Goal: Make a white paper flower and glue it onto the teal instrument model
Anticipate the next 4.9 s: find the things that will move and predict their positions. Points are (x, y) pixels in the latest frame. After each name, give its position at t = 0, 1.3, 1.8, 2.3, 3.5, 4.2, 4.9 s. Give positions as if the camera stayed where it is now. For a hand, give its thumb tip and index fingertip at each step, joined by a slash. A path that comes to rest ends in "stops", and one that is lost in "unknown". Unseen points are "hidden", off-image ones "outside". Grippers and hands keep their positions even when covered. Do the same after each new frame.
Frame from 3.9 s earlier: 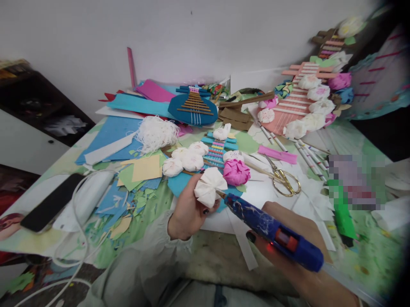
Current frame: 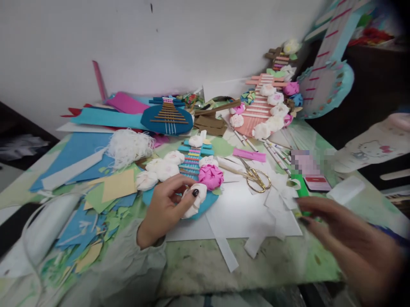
white paper flower: (194, 199) (198, 206) (200, 205) (200, 207) (200, 203) (199, 199) (201, 197)
left hand: (196, 190)/(199, 190) (193, 219)/(193, 190) (193, 214)/(192, 197) (197, 217)/(191, 194) (198, 211)/(202, 187) (198, 211)/(195, 185) (202, 206)/(203, 187)

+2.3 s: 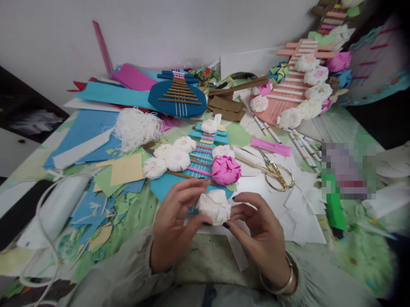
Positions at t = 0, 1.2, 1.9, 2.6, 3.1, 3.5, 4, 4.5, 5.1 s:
white paper flower: (215, 207) (214, 202) (212, 195) stops
left hand: (211, 219)/(206, 193) (212, 211)/(218, 185) (211, 209)/(209, 179) (216, 204)/(217, 182) (211, 205)/(211, 184) (206, 198)/(218, 192) (214, 212)/(220, 188) (214, 223)/(221, 193) (211, 217)/(214, 182)
right hand: (231, 220)/(235, 200) (222, 216)/(226, 198) (220, 207)/(226, 193) (223, 205)/(227, 193) (247, 195)/(245, 190) (232, 195)/(230, 205) (230, 192)/(231, 206) (229, 193)/(230, 206) (231, 207)/(224, 190)

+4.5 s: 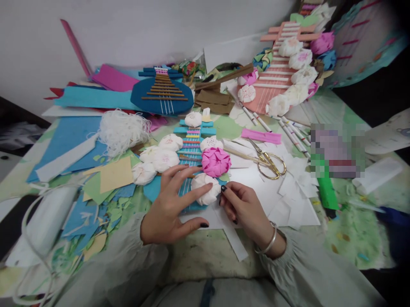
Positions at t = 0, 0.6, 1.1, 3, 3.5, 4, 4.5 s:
white paper flower: (206, 189) (204, 188) (204, 189) (213, 147) (198, 126) (202, 130) (202, 130)
teal paper instrument model with flowers: (190, 159) (190, 159) (190, 159) (180, 110) (160, 100) (168, 102) (168, 101)
left hand: (208, 218)/(212, 187) (203, 212)/(203, 177) (196, 207)/(199, 180) (162, 156)/(153, 140) (160, 144)/(154, 134) (162, 145)/(157, 137) (161, 145)/(157, 138)
right hand: (221, 186)/(224, 199) (224, 200)/(216, 184) (225, 202)/(216, 185) (212, 279)/(218, 282) (200, 231)/(202, 242) (222, 212)/(201, 220) (215, 200)/(212, 209)

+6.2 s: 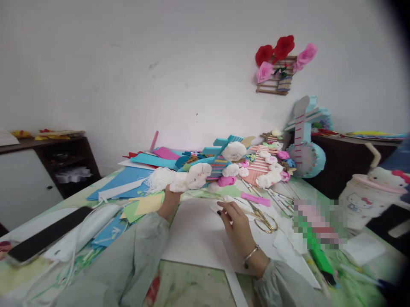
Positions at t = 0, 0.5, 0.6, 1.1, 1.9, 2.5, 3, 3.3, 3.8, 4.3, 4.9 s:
white paper flower: (217, 196) (218, 204) (222, 203) (219, 189) (223, 191) (202, 169) (187, 178) (191, 187) (196, 193) (199, 196) (204, 203)
teal paper instrument model with flowers: (212, 173) (224, 178) (218, 178) (205, 170) (209, 170) (199, 173) (196, 177) (201, 183) (205, 185) (207, 189) (209, 196)
thin wooden stick: (249, 213) (249, 213) (249, 213) (249, 213) (249, 213) (244, 211) (261, 188) (256, 183) (248, 187) (248, 190) (247, 195)
right hand: (223, 211)/(217, 205) (225, 199)/(220, 195) (230, 203)/(222, 197) (230, 207)/(227, 201) (248, 190)/(247, 189) (250, 213)/(249, 213) (278, 184)/(280, 185) (287, 179)/(286, 179) (274, 182)/(271, 181) (272, 183)/(269, 183) (265, 185)/(265, 187)

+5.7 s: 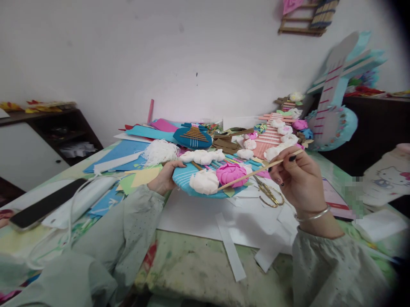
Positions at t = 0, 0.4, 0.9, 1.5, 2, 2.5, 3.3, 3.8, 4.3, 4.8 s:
white paper flower: (204, 182) (199, 175) (214, 166) (223, 145) (222, 149) (223, 154) (223, 154) (223, 154) (222, 156) (222, 160)
teal paper instrument model with flowers: (210, 171) (209, 168) (208, 159) (200, 145) (198, 149) (198, 152) (197, 151) (198, 150) (198, 148) (200, 144)
thin wooden stick: (259, 171) (263, 166) (283, 154) (292, 154) (281, 158) (276, 160) (279, 162) (280, 163) (276, 163) (269, 170)
left hand: (187, 167)/(195, 164) (185, 166)/(193, 163) (184, 160)/(186, 155) (185, 154)/(182, 153) (186, 155)/(184, 150) (189, 156)/(187, 152) (189, 157)/(187, 152) (191, 158)/(187, 150) (192, 158)/(185, 148) (192, 165)/(185, 151)
right hand: (284, 157)/(284, 160) (296, 153)/(293, 156) (314, 151)/(318, 151) (311, 154)/(308, 152) (292, 157)/(288, 155) (286, 158)/(282, 156) (293, 159)/(289, 158) (298, 161)/(289, 160) (287, 162)/(283, 159) (275, 171)/(271, 166)

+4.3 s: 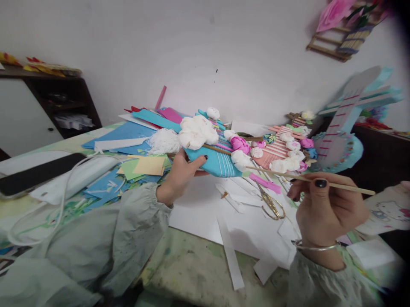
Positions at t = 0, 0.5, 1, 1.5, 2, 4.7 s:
white paper flower: (241, 159) (240, 163) (240, 165) (242, 167) (240, 164) (236, 166)
teal paper instrument model with flowers: (217, 147) (219, 143) (220, 144) (222, 145) (220, 141) (230, 133)
thin wooden stick: (309, 179) (300, 185) (282, 195) (284, 191) (313, 195) (293, 196)
left hand: (209, 156)/(202, 143) (207, 162)/(201, 146) (208, 164)/(204, 149) (210, 166)/(206, 152) (208, 163)/(203, 150) (212, 171)/(208, 160)
right hand: (319, 180)/(315, 176) (305, 186)/(301, 181) (275, 197)/(270, 192) (282, 194)/(274, 191) (322, 195)/(313, 189) (293, 198)/(288, 189)

